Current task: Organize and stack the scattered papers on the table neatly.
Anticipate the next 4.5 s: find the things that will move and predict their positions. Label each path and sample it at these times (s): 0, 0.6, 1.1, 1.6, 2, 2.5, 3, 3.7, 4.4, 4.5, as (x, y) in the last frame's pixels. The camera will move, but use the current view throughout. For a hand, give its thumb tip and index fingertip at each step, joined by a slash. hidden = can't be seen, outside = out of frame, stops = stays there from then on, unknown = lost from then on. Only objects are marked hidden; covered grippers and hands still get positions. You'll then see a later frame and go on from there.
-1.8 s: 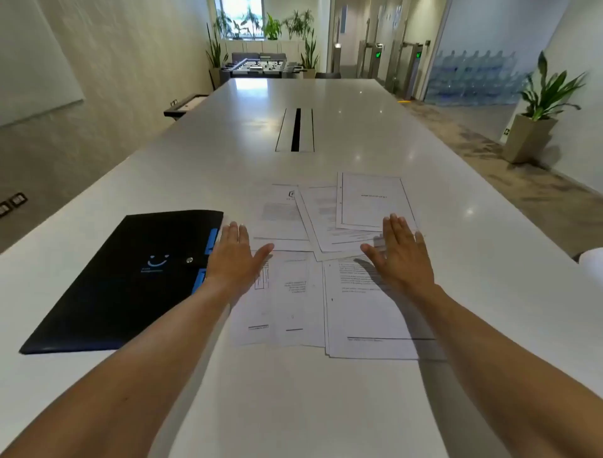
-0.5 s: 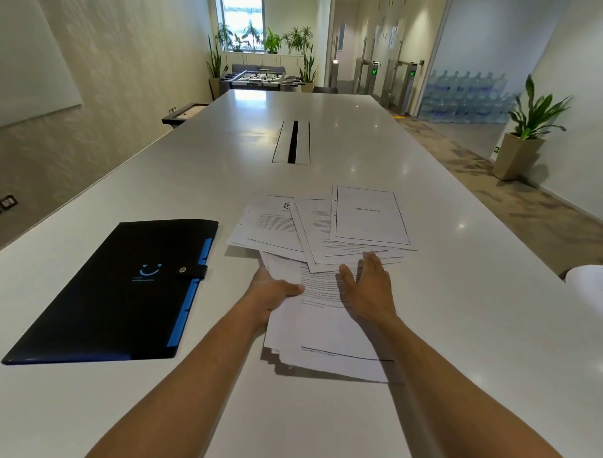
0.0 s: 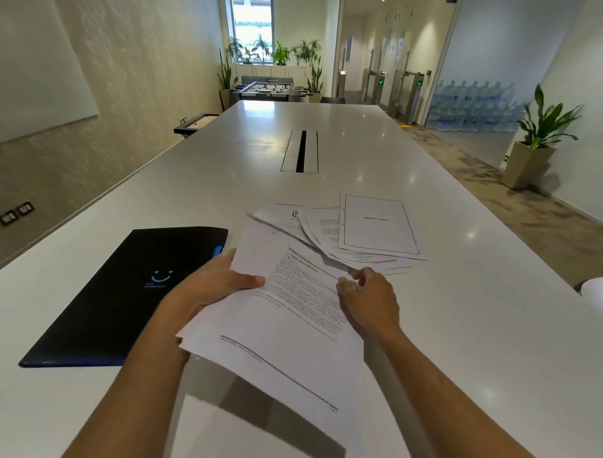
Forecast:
white printed text pages: (287, 316) (285, 270) (310, 237) (318, 234) (342, 246) (394, 261) (384, 258) (354, 272) (344, 280) (342, 280)
paper stack with bordered Bibliography cover: (353, 231) (353, 231) (353, 231) (353, 231) (353, 231) (326, 234) (324, 229) (326, 208) (316, 211) (316, 211)
left hand: (266, 281)/(266, 257) (247, 248)/(242, 210) (269, 224)/(253, 197) (285, 233)/(279, 214) (266, 208)/(267, 214) (263, 240)/(242, 239) (270, 239)/(263, 240) (299, 235)/(286, 233) (287, 233)/(286, 234) (288, 232)/(287, 234)
right hand: (343, 275)/(354, 274) (332, 266)/(331, 242) (354, 242)/(360, 214) (345, 254)/(355, 224) (371, 251)/(381, 228) (429, 259)/(432, 250) (415, 248)/(412, 241) (382, 254)/(377, 249) (369, 258)/(365, 249) (369, 258)/(365, 249)

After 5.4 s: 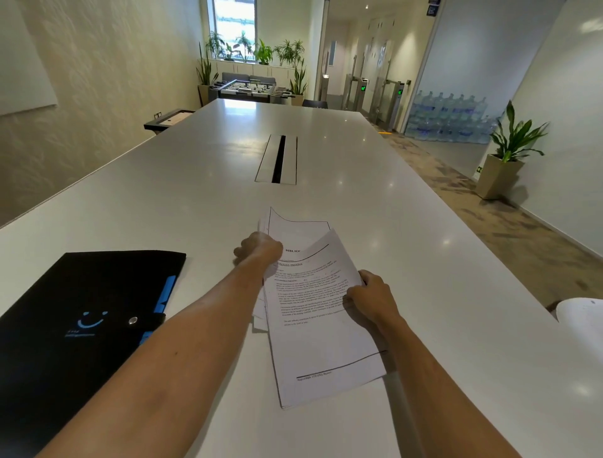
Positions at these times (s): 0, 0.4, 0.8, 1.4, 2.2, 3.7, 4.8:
white printed text pages: (320, 316) (319, 315) (319, 316) (320, 313) (318, 334) hidden hidden
paper stack with bordered Bibliography cover: (296, 242) (296, 240) (296, 236) (291, 228) (301, 184) (298, 244) (300, 244)
left hand: (272, 250)/(263, 249) (272, 249)/(258, 245) (286, 244)/(278, 250) (264, 230)/(259, 222) (241, 167)/(247, 158) (260, 197)/(239, 178) (252, 230)/(250, 218)
right hand: (350, 293)/(346, 282) (348, 292)/(346, 281) (349, 293)/(346, 281) (354, 296)/(352, 286) (353, 297)/(353, 289) (344, 243)/(370, 204) (350, 258)/(349, 242)

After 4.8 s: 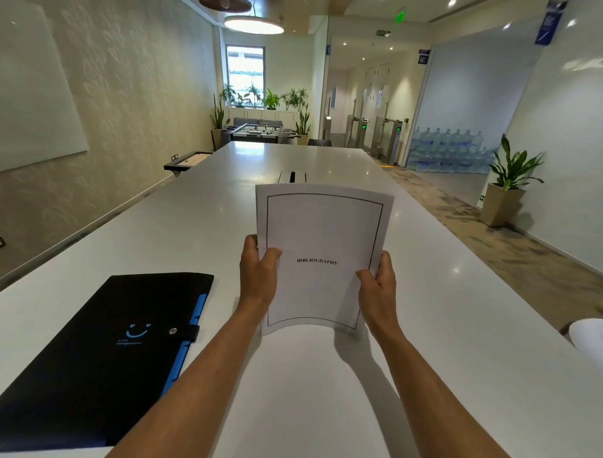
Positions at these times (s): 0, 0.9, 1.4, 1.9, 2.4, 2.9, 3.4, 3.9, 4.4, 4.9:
paper stack with bordered Bibliography cover: (318, 260) (313, 243) (324, 251) (317, 266) (315, 270) (314, 274) (313, 274) (315, 270) (312, 260) (301, 251)
left hand: (278, 249)/(276, 239) (284, 259)/(274, 250) (280, 266)/(267, 256) (271, 241)/(270, 233) (268, 275)/(259, 260) (262, 252)/(263, 217) (249, 261)/(238, 229) (254, 278)/(247, 259) (271, 273)/(269, 269) (267, 248)/(261, 244)
right hand: (360, 271)/(358, 257) (358, 287)/(372, 282) (372, 279)/(380, 271) (374, 260)/(375, 252) (365, 288)/(370, 268) (373, 263)/(388, 220) (381, 272)/(392, 241) (376, 293)/(376, 280) (353, 312)/(358, 291) (352, 292)/(370, 281)

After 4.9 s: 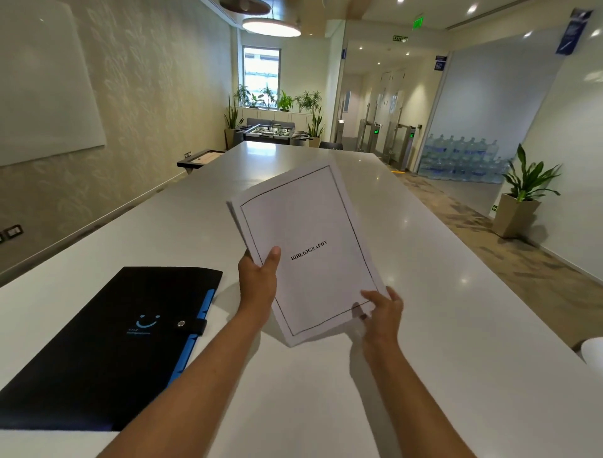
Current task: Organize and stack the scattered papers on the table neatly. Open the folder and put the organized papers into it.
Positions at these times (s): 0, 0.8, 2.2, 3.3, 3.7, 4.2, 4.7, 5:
paper stack with bordered Bibliography cover: (310, 251) (323, 265) (316, 335) (311, 338) stops
black and blue smiley folder: (128, 333) (128, 333) (128, 333) (121, 344) (117, 346) (114, 349) (132, 337) (175, 326)
left hand: (277, 247)/(271, 242) (292, 263)/(289, 253) (286, 324)/(271, 299) (168, 330)/(168, 307) (172, 335)/(171, 306) (196, 331)/(184, 306) (199, 309)/(207, 299) (215, 276)/(188, 252)
right hand: (359, 295)/(378, 285) (360, 288)/(367, 272) (353, 340)/(371, 328) (176, 330)/(191, 330) (180, 334)/(184, 322) (209, 323)/(216, 306) (233, 314)/(229, 311) (255, 301)/(247, 296)

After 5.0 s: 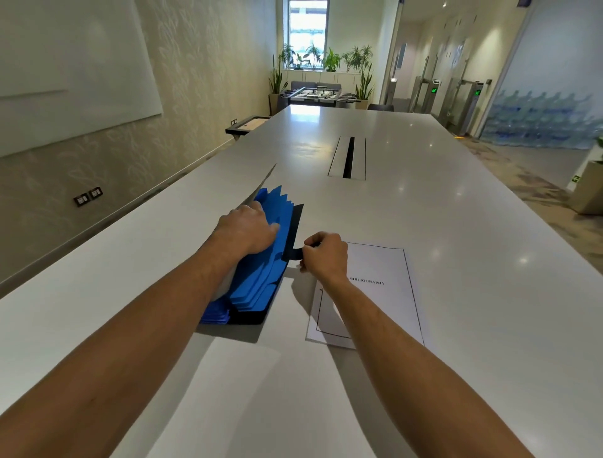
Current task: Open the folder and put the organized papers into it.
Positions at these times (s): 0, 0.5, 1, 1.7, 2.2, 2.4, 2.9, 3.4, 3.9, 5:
paper stack with bordered Bibliography cover: (369, 287) (369, 287) (369, 287) (369, 287) (368, 287) (368, 287) (368, 285) (368, 286) (371, 283) (347, 260)
black and blue smiley folder: (247, 263) (262, 260) (262, 263) (257, 269) (257, 268) (257, 267) (256, 267) (257, 267) (257, 268) (287, 273)
left hand: (274, 227)/(249, 205) (276, 246)/(264, 209) (274, 234)/(270, 210) (300, 270)/(304, 241) (300, 276)/(306, 247) (300, 275)/(306, 246) (299, 275)/(306, 247) (302, 274)/(307, 246) (303, 264)/(301, 235) (319, 241)/(310, 211)
right hand: (309, 252)/(303, 247) (321, 246)/(315, 239) (351, 252)/(366, 252) (395, 283)/(417, 290) (398, 283)/(419, 283) (402, 284)/(428, 279) (398, 276)/(410, 284) (401, 271)/(415, 280) (408, 288)/(410, 276) (362, 245)/(366, 229)

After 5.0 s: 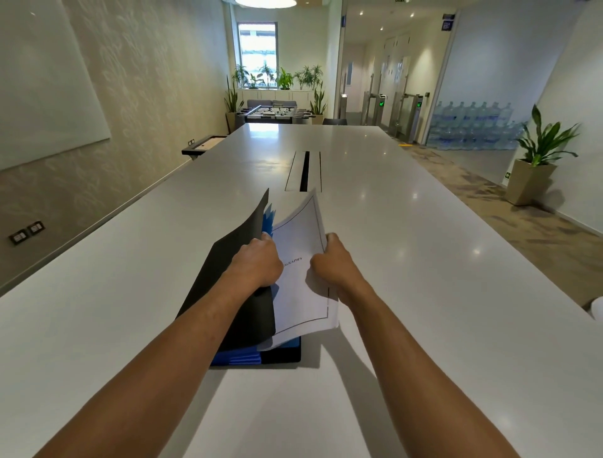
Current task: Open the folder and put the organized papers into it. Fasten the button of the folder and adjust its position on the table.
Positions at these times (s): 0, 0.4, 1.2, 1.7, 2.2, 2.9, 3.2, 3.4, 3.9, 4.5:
paper stack with bordered Bibliography cover: (297, 274) (303, 332) hidden hidden hidden hidden hidden hidden hidden hidden
black and blue smiley folder: (243, 293) (272, 300) (274, 303) (273, 304) (273, 304) (276, 304) (287, 295) (291, 277) (279, 221) (261, 214)
left hand: (273, 258)/(262, 228) (302, 252)/(289, 237) (334, 294)/(310, 296) (311, 299)/(315, 285) (314, 298)/(317, 294) (263, 296)/(234, 279) (255, 281)/(236, 271) (256, 266)/(245, 254) (245, 229)/(240, 218) (233, 221)/(232, 216)
right hand: (314, 257)/(317, 241) (281, 284)/(291, 272) (335, 289)/(340, 280) (317, 300)/(315, 291) (314, 301)/(313, 298) (316, 314)/(334, 320) (324, 302)/(340, 300) (332, 289)/(346, 284) (308, 232)/(322, 226) (283, 220)/(295, 218)

